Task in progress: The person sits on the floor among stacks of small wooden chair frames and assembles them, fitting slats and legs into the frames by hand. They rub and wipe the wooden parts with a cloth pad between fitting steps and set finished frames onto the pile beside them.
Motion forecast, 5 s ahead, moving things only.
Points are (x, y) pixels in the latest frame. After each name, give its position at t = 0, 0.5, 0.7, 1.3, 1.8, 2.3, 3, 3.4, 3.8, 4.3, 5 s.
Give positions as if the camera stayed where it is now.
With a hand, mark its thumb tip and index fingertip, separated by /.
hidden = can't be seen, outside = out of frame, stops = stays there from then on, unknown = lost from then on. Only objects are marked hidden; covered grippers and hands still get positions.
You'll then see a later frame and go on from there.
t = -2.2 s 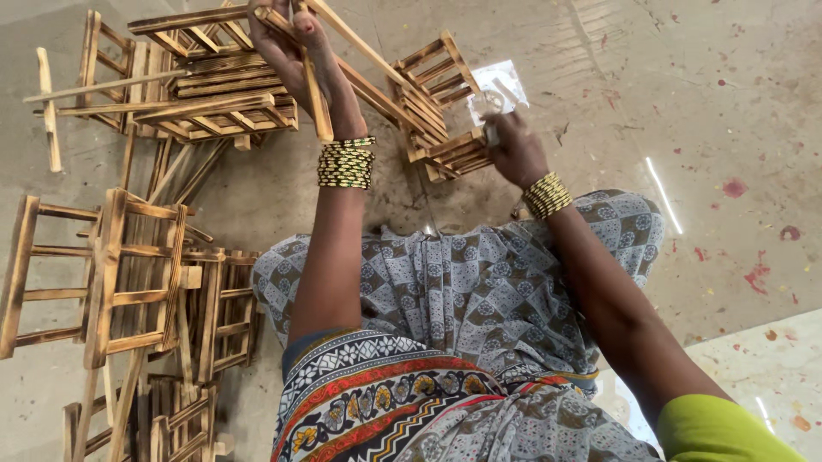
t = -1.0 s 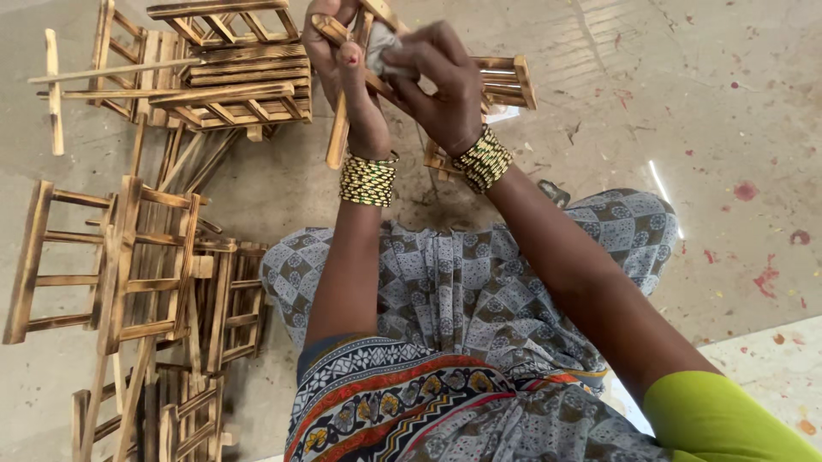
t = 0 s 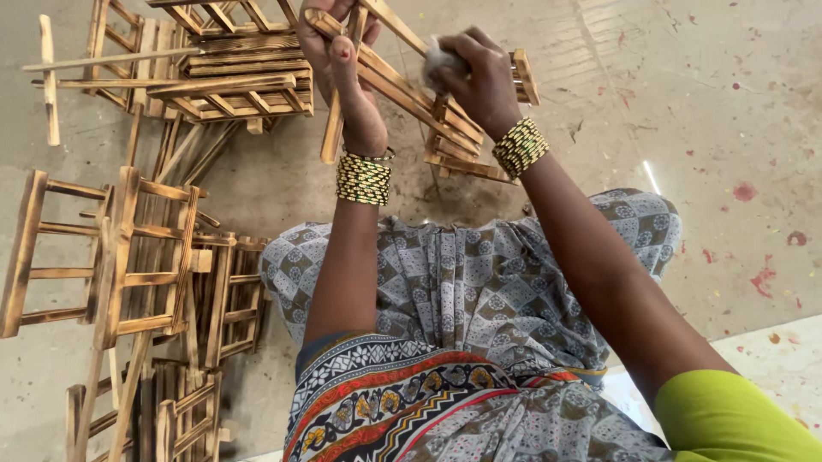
wooden cart frame with long poles: (414, 100) (410, 59) (417, 91) (429, 86) (431, 91) (429, 93) (425, 84) (411, 83) (412, 86) (414, 79) (406, 88)
grey-white cloth pad: (441, 64) (410, 81) (440, 122) (438, 126) (468, 119) (515, 109) (509, 111) (501, 109) (501, 127) (476, 149) (475, 157)
left hand: (342, 52)/(315, 0) (361, 28)/outside (347, 25)/outside (366, 1)/outside (361, 5)/outside (372, 12)/outside outside (451, 75)/(363, 77) (432, 90)/(362, 74) (437, 89)/(371, 66) (433, 86)/(364, 67)
right hand: (437, 63)/(443, 43) (415, 94)/(415, 59) (434, 120)/(440, 113) (436, 152)/(425, 142) (466, 143)/(458, 128) (507, 118)/(521, 114) (505, 103)/(522, 93) (488, 103)/(509, 89) (496, 117)/(506, 108) (464, 144)/(477, 130) (463, 157)/(479, 139)

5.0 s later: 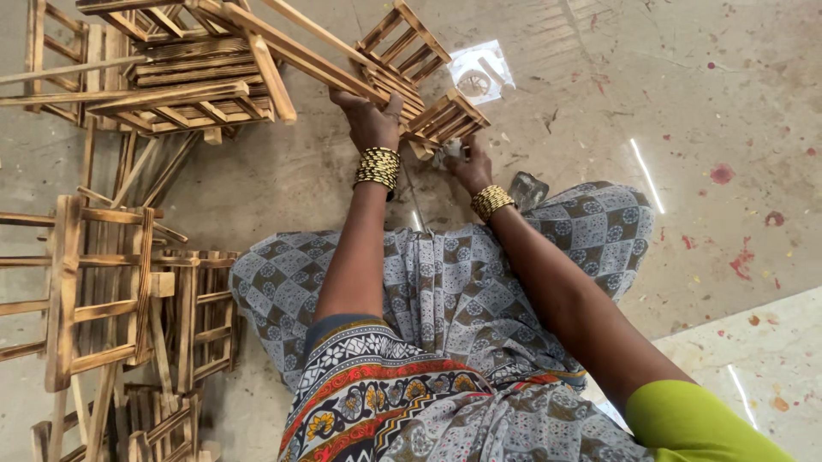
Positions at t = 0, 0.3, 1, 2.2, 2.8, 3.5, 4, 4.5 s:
wooden cart frame with long poles: (372, 85) (371, 96) (357, 127) (371, 88) (376, 72) (403, 60) (385, 75) (378, 86)
grey-white cloth pad: (451, 151) (489, 106) (458, 137) (380, 52) (391, 16) (376, 88) (396, 104) (383, 54)
left hand: (400, 82)/(326, 65) (394, 90)/(322, 79) (367, 123)/(316, 113) (371, 89)/(354, 51) (405, 93)/(378, 41) (347, 46)/(359, 30) (296, 67)/(324, 7) (295, 58)/outside
right hand: (439, 152)/(455, 133) (489, 107)/(493, 89) (451, 146)/(448, 124) (387, 64)/(385, 26) (362, 28)/outside (377, 108)/(375, 73) (391, 110)/(393, 77) (382, 71)/(392, 50)

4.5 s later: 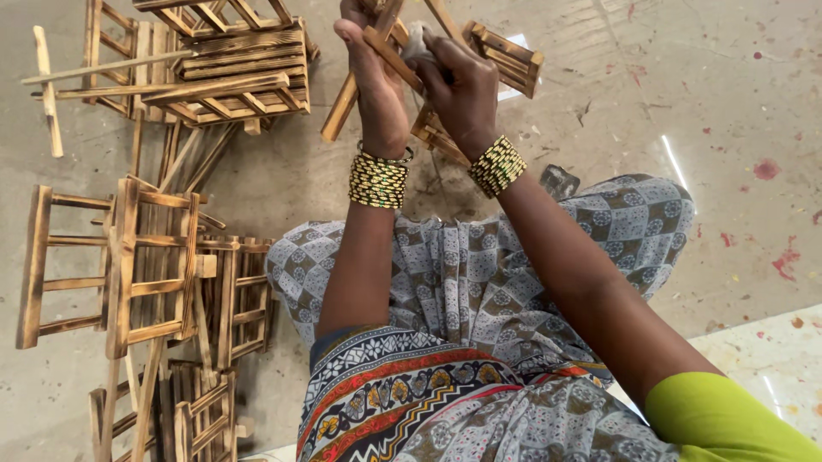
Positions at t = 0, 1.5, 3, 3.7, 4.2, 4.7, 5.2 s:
wooden cart frame with long poles: (414, 77) (428, 82) (412, 90) (408, 94) (402, 90) (418, 89) (420, 90)
grey-white cloth pad: (417, 46) (447, 65) (436, 130) (510, 79) (501, 63) (443, 41) (480, 50)
left hand: (336, 49)/outside (412, 60)/(389, 31) (373, 71)/(380, 74) (361, 68)/(373, 68) (353, 69)/(362, 64) (394, 69)/(399, 61) (383, 63)/(390, 57)
right hand: (417, 63)/(427, 42) (445, 63)/(454, 58) (429, 140)/(437, 130) (512, 86)/(526, 59) (503, 64)/(506, 34) (454, 39)/(454, 33) (495, 32)/(487, 37)

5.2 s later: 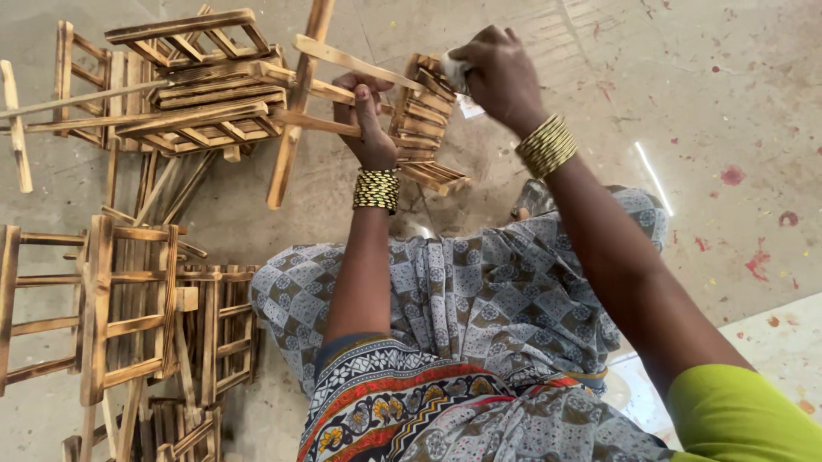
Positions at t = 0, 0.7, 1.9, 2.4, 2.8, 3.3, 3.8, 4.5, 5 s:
wooden cart frame with long poles: (398, 113) (397, 126) (396, 114) (391, 117) (387, 117) (398, 112) (407, 74) (397, 98) (395, 65)
grey-white cloth pad: (455, 72) (460, 74) (509, 132) (417, 148) (432, 161) (449, 169) (434, 116) (414, 118) (390, 100)
left hand: (361, 88)/(367, 82) (367, 115)/(369, 112) (367, 91)/(368, 79) (365, 99)/(363, 90) (351, 100)/(353, 90) (365, 85)/(366, 78) (432, 89)/(393, 31) (360, 65)/outside (376, 26)/outside
right hand: (469, 55)/(461, 60) (461, 71)/(450, 64) (524, 117)/(513, 110) (415, 157)/(416, 134) (431, 158)/(419, 148) (458, 170)/(440, 175) (410, 118)/(415, 89) (405, 130)/(401, 106) (394, 90)/(390, 54)

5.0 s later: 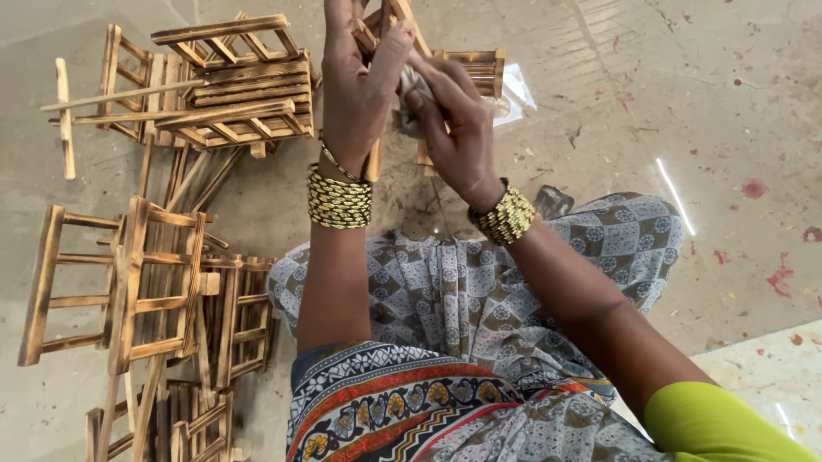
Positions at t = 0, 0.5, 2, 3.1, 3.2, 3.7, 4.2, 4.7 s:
wooden cart frame with long poles: (417, 67) (412, 106) (421, 124) (409, 105) (399, 102) (404, 110) (397, 100) (403, 96)
grey-white cloth pad: (411, 100) (426, 19) (399, 75) (424, 124) (422, 110) (410, 53) (424, 77) (419, 128)
left hand: (402, 29)/outside (392, 48)/outside (377, 27)/(374, 26) (366, 37)/(361, 26) (369, 35)/(365, 19) (365, 53)/(347, 5) (358, 34)/(353, 32) (351, 18)/(330, 41)
right hand: (416, 91)/(413, 57) (422, 33)/(426, 15) (408, 85)/(407, 61) (415, 131)/(419, 114) (414, 119)/(413, 98) (413, 63)/(414, 42) (422, 81)/(419, 74) (419, 121)/(419, 106)

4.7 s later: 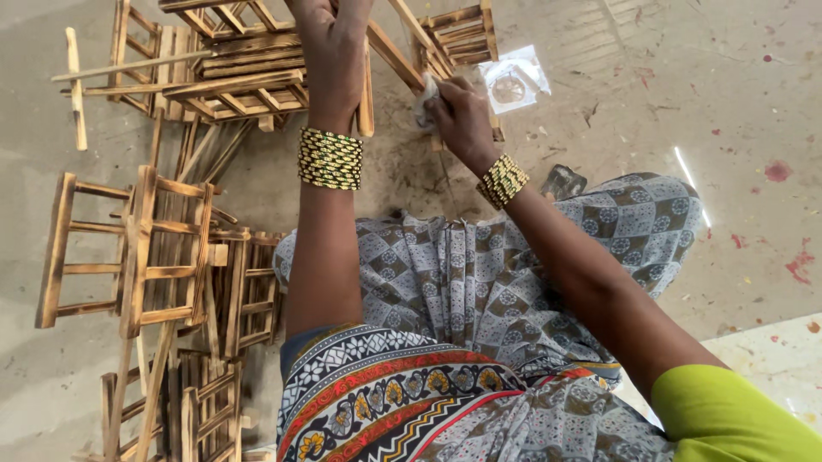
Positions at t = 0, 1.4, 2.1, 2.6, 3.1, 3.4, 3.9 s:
wooden cart frame with long poles: (414, 67) (383, 53) (370, 47) (395, 78) (395, 63) (438, 61) (468, 97)
grey-white cloth pad: (429, 103) (411, 72) (379, 56) (401, 26) (421, 74) (452, 58) (504, 46)
left hand: outside/(340, 7) outside/(320, 18) (327, 1)/(321, 23) (343, 15)/outside outside/(346, 2) outside (451, 45)/outside
right hand: (429, 96)/(430, 80) (433, 86)/(430, 70) (395, 71)/(384, 40) (401, 34)/(408, 17) (423, 88)/(425, 49) (443, 56)/(450, 38) (496, 58)/(489, 7)

